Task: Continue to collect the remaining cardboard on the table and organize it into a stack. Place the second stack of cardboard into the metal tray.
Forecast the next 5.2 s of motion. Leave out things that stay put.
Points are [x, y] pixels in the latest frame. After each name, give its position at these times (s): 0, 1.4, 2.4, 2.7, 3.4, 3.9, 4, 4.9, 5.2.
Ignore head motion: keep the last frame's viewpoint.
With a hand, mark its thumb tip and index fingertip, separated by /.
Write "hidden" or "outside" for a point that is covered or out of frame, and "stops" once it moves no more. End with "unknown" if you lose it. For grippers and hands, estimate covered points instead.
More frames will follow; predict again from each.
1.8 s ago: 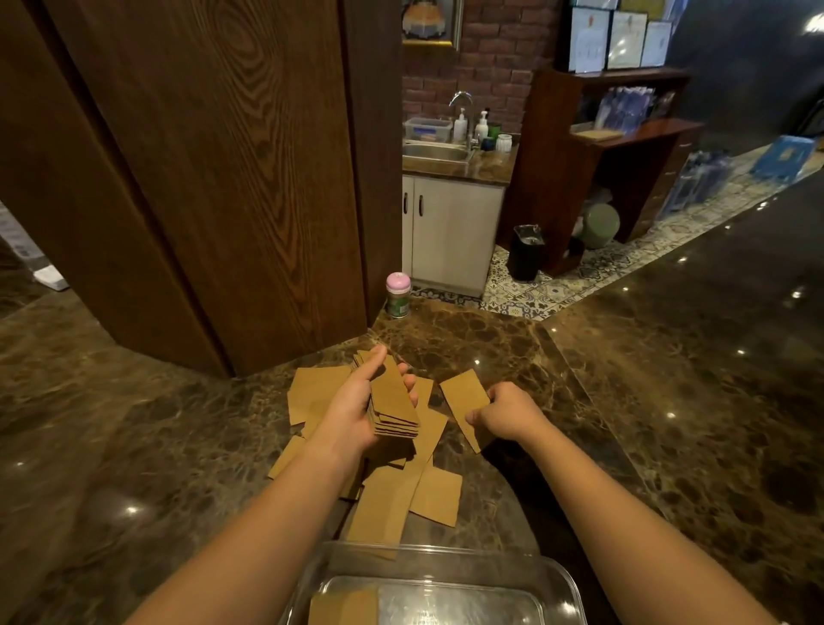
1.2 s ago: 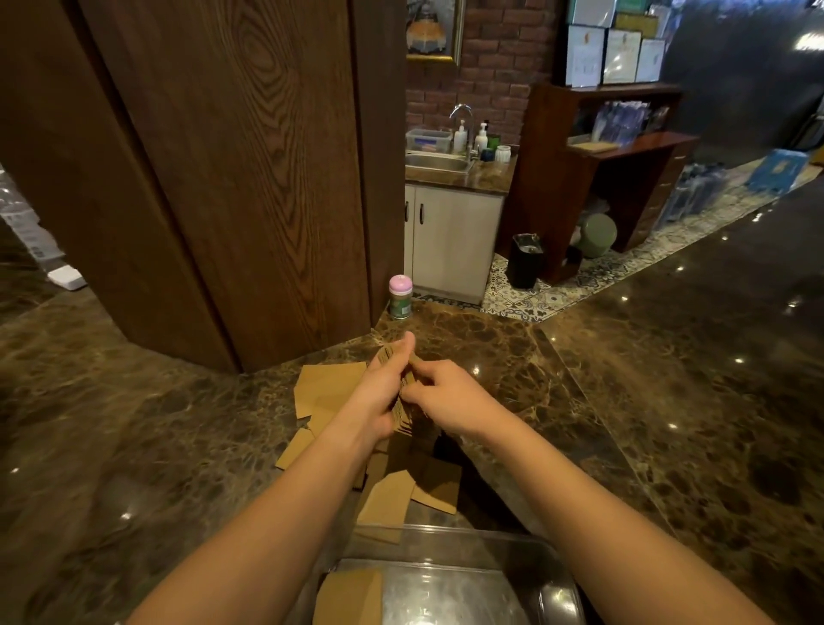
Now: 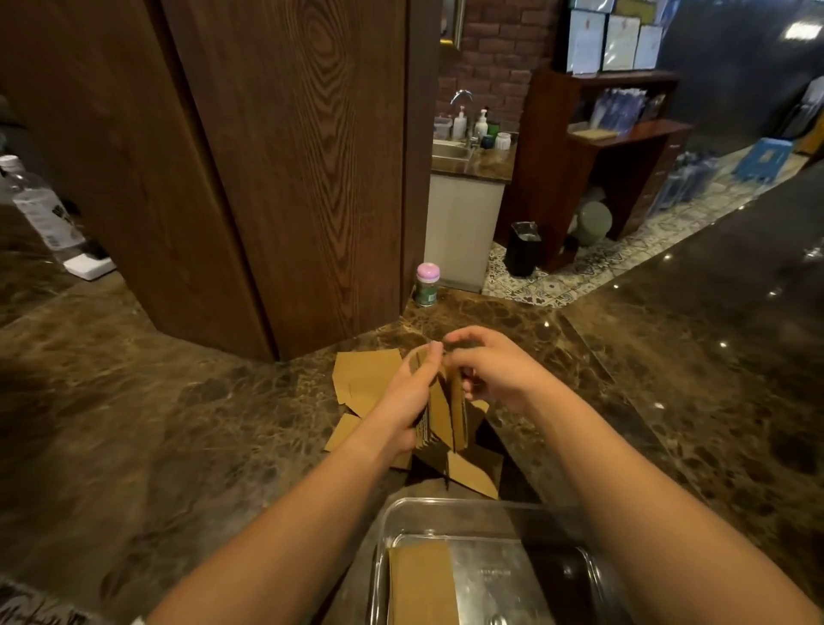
stack of cardboard sleeves: [434, 410] [417, 406] [425, 419] [424, 424] [464, 449] outside outside [464, 573] [464, 573]
left hand: [440, 344]/[449, 351] [392, 343]/[432, 352] [444, 389]/[460, 379] [448, 398]/[459, 387] [491, 417]/[506, 409] [412, 410]/[417, 409] [425, 419]/[430, 422] [410, 397]/[417, 396] [417, 385]/[421, 387]
right hand: [445, 360]/[443, 342] [438, 360]/[430, 377] [425, 488]/[416, 332] [429, 480]/[403, 344] [473, 526]/[438, 366] outside/[470, 573] outside/[453, 574] [447, 498]/[459, 446] [453, 475]/[462, 459]

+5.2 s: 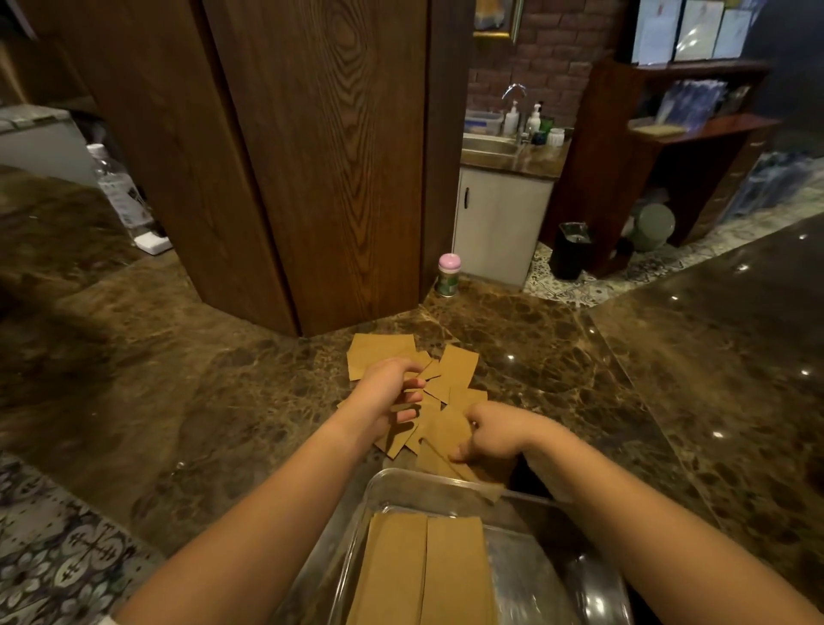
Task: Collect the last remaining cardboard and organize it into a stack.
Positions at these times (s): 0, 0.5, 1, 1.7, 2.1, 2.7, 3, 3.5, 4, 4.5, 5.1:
stack of cardboard sleeves: [447, 436] [454, 351] [434, 366] [402, 371] [416, 373] [394, 376] [396, 379] [400, 393] [326, 386] [359, 388] [381, 381]
brown cardboard sleeve: hidden [467, 429] [467, 429] [470, 403] [428, 361] hidden hidden hidden hidden hidden hidden
brown cardboard sleeve: [455, 370] [455, 370] [455, 370] [455, 370] [450, 377] [443, 388] [478, 376] [401, 390] hidden hidden hidden
brown cardboard sleeve: hidden hidden hidden [425, 422] [425, 422] [425, 422] [425, 422] [404, 420] [384, 419] [440, 395] [389, 365]
left hand: [420, 367]/[425, 369] [425, 338]/[422, 323] [444, 315]/[440, 317] [400, 332]/[422, 337] [414, 308]/[443, 320] [398, 339]/[404, 333] [403, 331]/[413, 335] [420, 347]/[427, 342] [323, 347]/[345, 355] [358, 345]/[368, 349] [379, 322]/[391, 332]
right hand: [447, 456]/[459, 443] [469, 338]/[457, 327] [417, 359]/[410, 328] [473, 392]/[478, 379] [433, 345]/[432, 335] [445, 397]/[464, 334] [482, 343]/[471, 341] [403, 342]/[404, 334] [388, 429]/[406, 389] [451, 389]/[445, 399] [391, 374]/[392, 356]

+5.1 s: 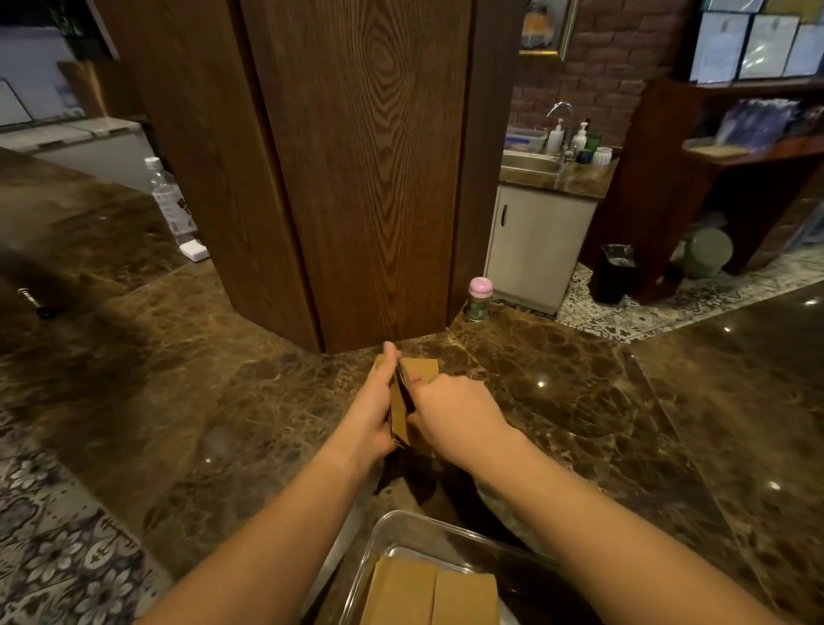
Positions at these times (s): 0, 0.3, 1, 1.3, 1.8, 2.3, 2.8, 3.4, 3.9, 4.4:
stack of cardboard sleeves: [399, 410] [383, 407] [382, 408] [379, 408] [401, 409] [403, 418] [408, 407] [379, 400] [413, 405] [347, 422]
brown cardboard sleeve: hidden hidden [436, 415] [431, 414] [444, 369] [435, 360] [410, 397] hidden hidden hidden
brown cardboard sleeve: hidden hidden [446, 436] [446, 436] [446, 436] [446, 436] [446, 436] [447, 425] [420, 395] hidden
brown cardboard sleeve: [420, 369] [420, 369] [420, 369] [420, 369] [420, 369] [420, 369] [420, 369] [420, 369] [402, 368] [390, 368]
left hand: [402, 348]/[413, 358] [380, 368]/[386, 357] [369, 359]/[384, 368] [367, 354]/[380, 364] [394, 348]/[421, 359] [396, 345]/[428, 349] [394, 342]/[419, 346] [368, 354]/[384, 351] [404, 355]/[425, 349] [344, 377]/[351, 376]
right hand: [409, 405]/[412, 385] [428, 385]/[428, 386] [444, 361]/[446, 341] [434, 418]/[452, 371] [449, 358]/[441, 332] [456, 345]/[441, 326] [408, 360]/[416, 317] [454, 403]/[449, 390] [424, 359]/[418, 352] [402, 398]/[404, 352]

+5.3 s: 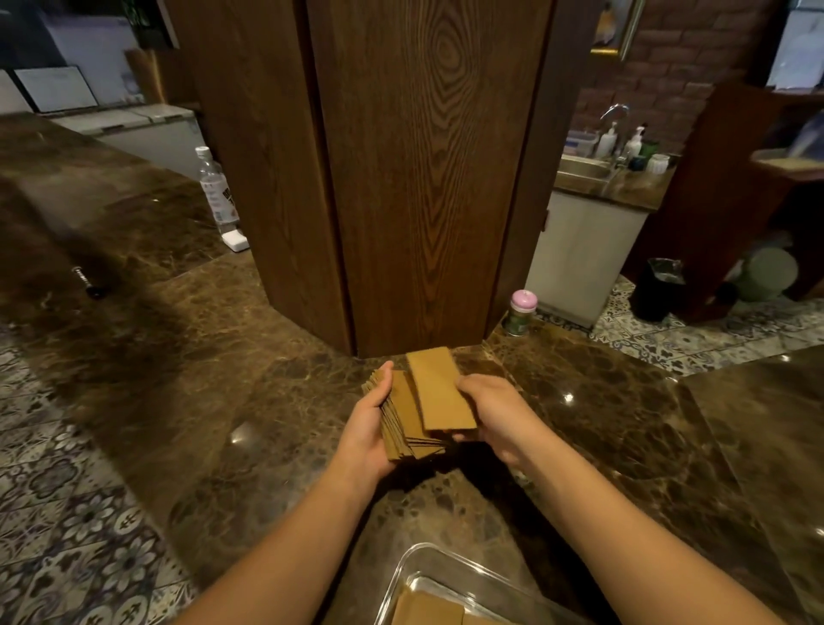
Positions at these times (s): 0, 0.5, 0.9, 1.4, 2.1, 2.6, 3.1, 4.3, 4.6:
stack of cardboard sleeves: [406, 417] [384, 426] [385, 423] [405, 438] [462, 540] [481, 540] [461, 453] [419, 433] [417, 429]
brown cardboard sleeve: hidden [432, 391] [445, 378] [412, 441] hidden hidden hidden hidden hidden
brown cardboard sleeve: hidden hidden hidden hidden hidden hidden hidden [450, 467] [491, 397]
left hand: [396, 370]/[402, 362] [370, 378]/[380, 376] [369, 375]/[379, 377] [407, 386]/[415, 374] [468, 437]/[514, 462] [508, 474]/[531, 470] [461, 388]/[498, 424] [396, 373]/[432, 395] [381, 377]/[406, 391]
right hand: [455, 377]/[441, 395] [434, 406]/[455, 379] [462, 373]/[456, 379] [389, 464]/[416, 346] [453, 623]/[440, 420] [467, 614]/[465, 421] [486, 494]/[494, 484] [507, 463]/[503, 471] [562, 400]/[546, 392]

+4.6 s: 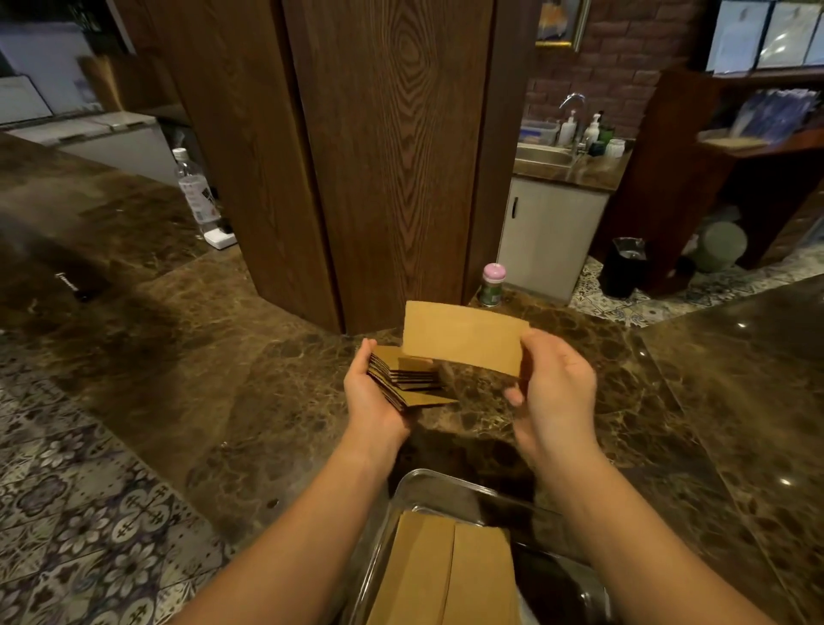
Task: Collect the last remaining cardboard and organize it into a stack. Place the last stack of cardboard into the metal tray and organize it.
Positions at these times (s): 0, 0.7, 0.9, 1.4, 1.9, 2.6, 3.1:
stack of cardboard sleeves: [406, 378] [423, 373] [445, 374] [469, 429] [484, 441] [570, 609] [553, 624]
brown cardboard sleeve: [465, 338] [428, 359] hidden hidden hidden hidden hidden
left hand: [371, 338]/[394, 344] [411, 321]/[432, 333] [436, 329]/[472, 344] [484, 379]/[480, 361] [480, 392]/[485, 370] [493, 487]/[495, 449] [465, 575]/[465, 453]
right hand: [523, 334]/[509, 328] [461, 359]/[454, 350] [455, 361]/[456, 355] [460, 486]/[454, 335] [548, 372]/[543, 342] [559, 593]/[587, 575] [560, 613]/[582, 549]

